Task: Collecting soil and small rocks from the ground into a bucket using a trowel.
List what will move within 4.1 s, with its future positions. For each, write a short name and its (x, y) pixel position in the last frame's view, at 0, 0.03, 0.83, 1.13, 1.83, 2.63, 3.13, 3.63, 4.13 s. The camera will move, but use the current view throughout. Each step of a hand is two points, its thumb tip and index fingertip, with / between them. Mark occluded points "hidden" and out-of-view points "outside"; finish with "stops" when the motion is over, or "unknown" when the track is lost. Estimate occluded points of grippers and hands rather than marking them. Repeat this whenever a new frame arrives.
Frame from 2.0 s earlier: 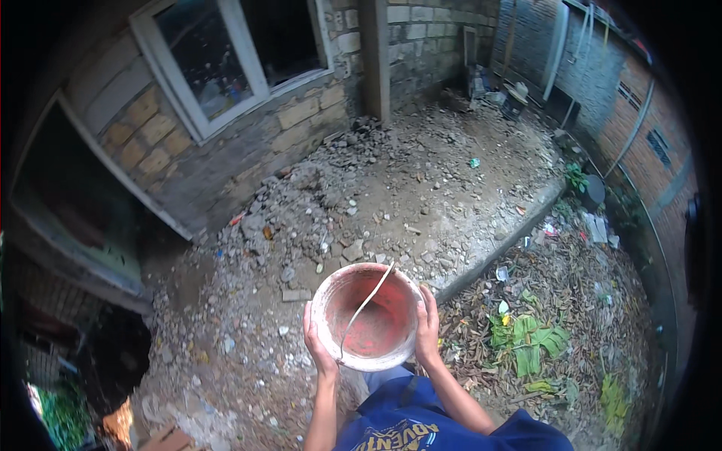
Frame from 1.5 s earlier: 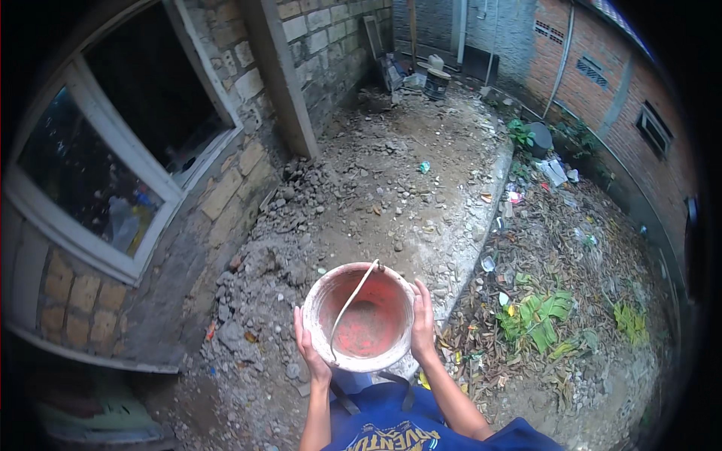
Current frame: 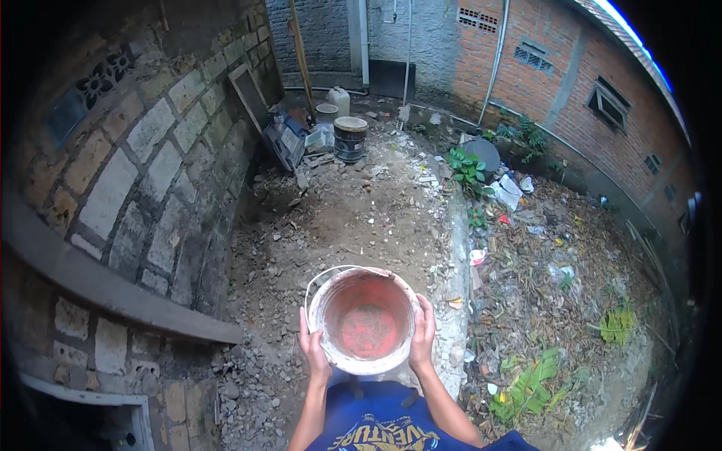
cement-stained red bucket: (364, 321) (364, 311) (348, 169) (323, 151) (274, 147) (300, 186) (324, 196) (329, 210) (322, 213)
left hand: (323, 334)/(306, 309) (323, 321)/(306, 297) (330, 179)/(313, 169) (307, 166)/(289, 163) (265, 160)/(251, 166) (306, 189)/(297, 202) (331, 198)/(325, 210) (337, 211)/(332, 222) (329, 215)/(320, 224)
right hand: (421, 312)/(419, 298) (418, 299)/(417, 286) (382, 152)/(379, 152) (348, 131)/(345, 133) (290, 124)/(288, 129) (283, 161)/(282, 165) (304, 178)/(302, 182) (306, 199)/(300, 199) (309, 203)/(298, 207)

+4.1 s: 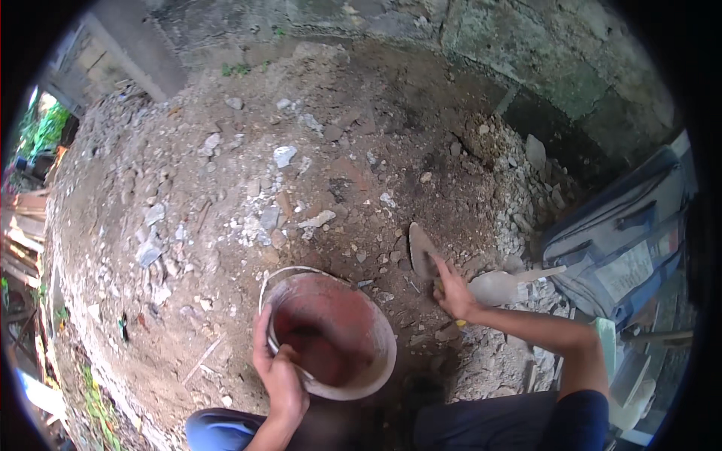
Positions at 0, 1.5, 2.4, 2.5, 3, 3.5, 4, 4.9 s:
cement-stained red bucket: (329, 335) (320, 373) (278, 380) (279, 378) (273, 380) (274, 383) (274, 383) (275, 377)
metal trowel with yellow and black handle: (429, 263) (365, 314) (376, 224) (373, 235) (329, 358) (343, 240) (327, 341) (317, 255)
left hand: (294, 358)/(275, 310) (290, 383)/(283, 355) (257, 398)/(239, 372) (260, 390)/(246, 363) (251, 380)/(240, 354) (262, 390)/(263, 363) (259, 385)/(259, 360) (254, 381)/(255, 357)
right hand: (443, 289)/(435, 252) (383, 334)/(387, 325) (385, 249)/(395, 242) (388, 265)/(395, 257) (366, 376)/(364, 361) (359, 271)/(370, 266) (366, 358)/(369, 344) (334, 284)/(343, 276)

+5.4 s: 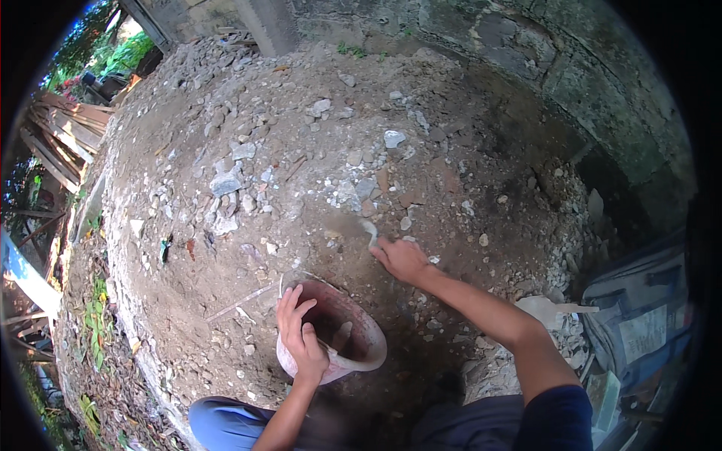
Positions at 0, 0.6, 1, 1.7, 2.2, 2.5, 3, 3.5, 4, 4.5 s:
metal trowel with yellow and black handle: (359, 229) (369, 278) (397, 255) (360, 290) (360, 325) (420, 264) (425, 285) (368, 315) (423, 264) (414, 297)
left hand: (312, 322)/(316, 304) (310, 319)/(313, 301) (319, 322)/(314, 305) (321, 323)/(310, 301) (327, 343)/(320, 313) (332, 350)/(330, 319) (346, 347)/(341, 325) (335, 339)/(326, 315) (335, 342)/(330, 319) (338, 342)/(333, 320)
right hand: (375, 250)/(384, 247) (399, 298)/(406, 299) (412, 280)/(422, 280) (394, 317)/(402, 312) (384, 341)/(392, 339) (437, 291)/(441, 290) (429, 306)/(434, 308) (394, 343)/(399, 337) (431, 290)/(438, 291) (421, 320)/(426, 323)

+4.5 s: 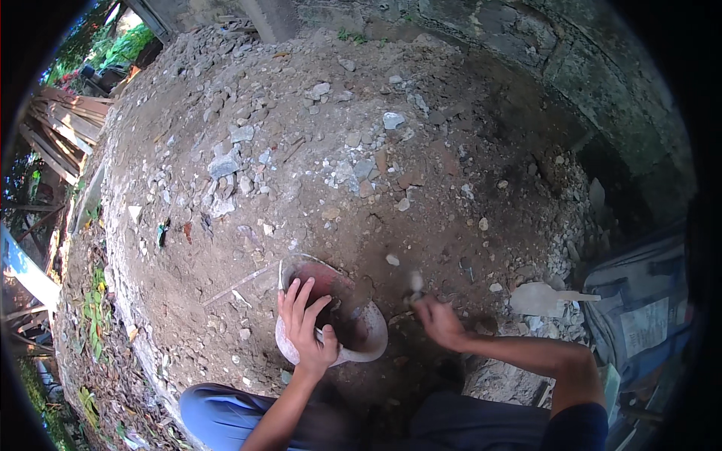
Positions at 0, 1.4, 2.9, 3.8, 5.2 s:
cement-stained red bucket: (333, 313) (329, 316) (327, 314) (325, 312) (314, 313)
metal trowel with yellow and black handle: (411, 281) (355, 323) (408, 255) (392, 227) (361, 276)
left hand: (331, 322)/(327, 299) (324, 320)/(321, 295) (321, 316)/(320, 292) (317, 317)/(318, 292) (278, 297)/(280, 289)
right hand: (418, 304)/(424, 307) (380, 342)/(387, 339) (417, 282)/(425, 283) (406, 253)/(416, 255) (363, 308)/(374, 303)

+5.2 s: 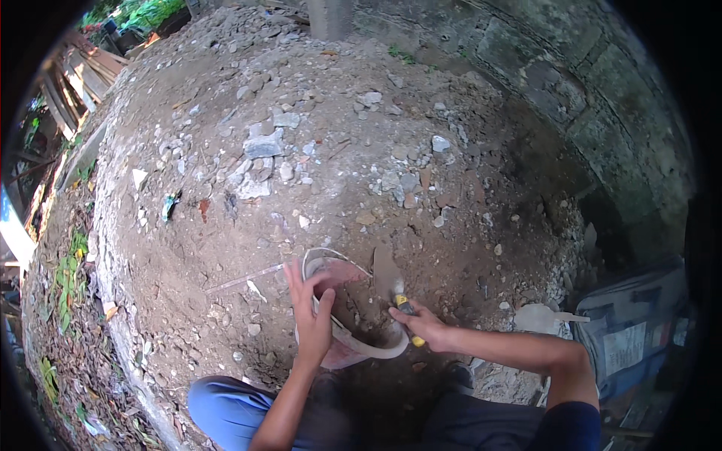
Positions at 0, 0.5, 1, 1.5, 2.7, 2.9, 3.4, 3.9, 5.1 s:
cement-stained red bucket: (350, 312) (332, 298) (344, 248) (341, 253) (359, 249) (364, 246) (359, 248) (355, 248) (353, 246)
metal trowel with yellow and black handle: (391, 282) (375, 252) (390, 210) (380, 210) (462, 189) (472, 199) (447, 196) (443, 201) (449, 272)
left hand: (328, 290)/(325, 284) (279, 303)/(263, 280) (323, 265)/(280, 262) (309, 275)/(278, 251) (361, 275)/(359, 253) (367, 270)/(367, 250) (356, 269)/(355, 251) (352, 270)/(352, 252) (347, 266)/(347, 247)
right hand: (393, 312)/(398, 309) (402, 314)/(399, 288) (402, 259)/(405, 241) (395, 260)/(395, 236) (469, 223)/(476, 217) (468, 227)/(476, 223) (458, 230)/(463, 226) (458, 233)/(464, 230) (463, 283)/(462, 298)

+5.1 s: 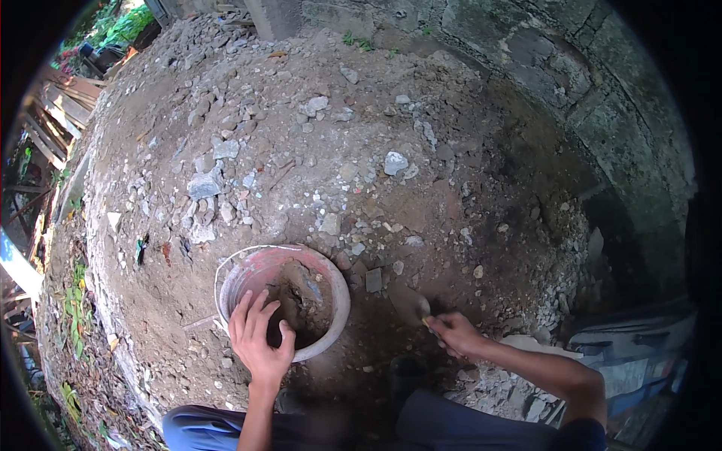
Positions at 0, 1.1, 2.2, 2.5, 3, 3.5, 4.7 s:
metal trowel with yellow and black handle: (414, 307) (395, 288) (352, 242) (367, 257) (348, 242) (379, 223) (411, 218)
left hand: (280, 326)/(276, 307) (281, 346)/(278, 331) (280, 340)/(278, 324) (280, 337)/(277, 321) (283, 325)/(266, 304) (288, 329)/(274, 310) (281, 324)/(278, 309)
right hand: (428, 321)/(430, 334) (403, 304)/(410, 316) (355, 243)/(360, 260) (369, 254)/(375, 272) (381, 286)/(388, 270) (393, 253)/(403, 244) (422, 255)/(433, 250)

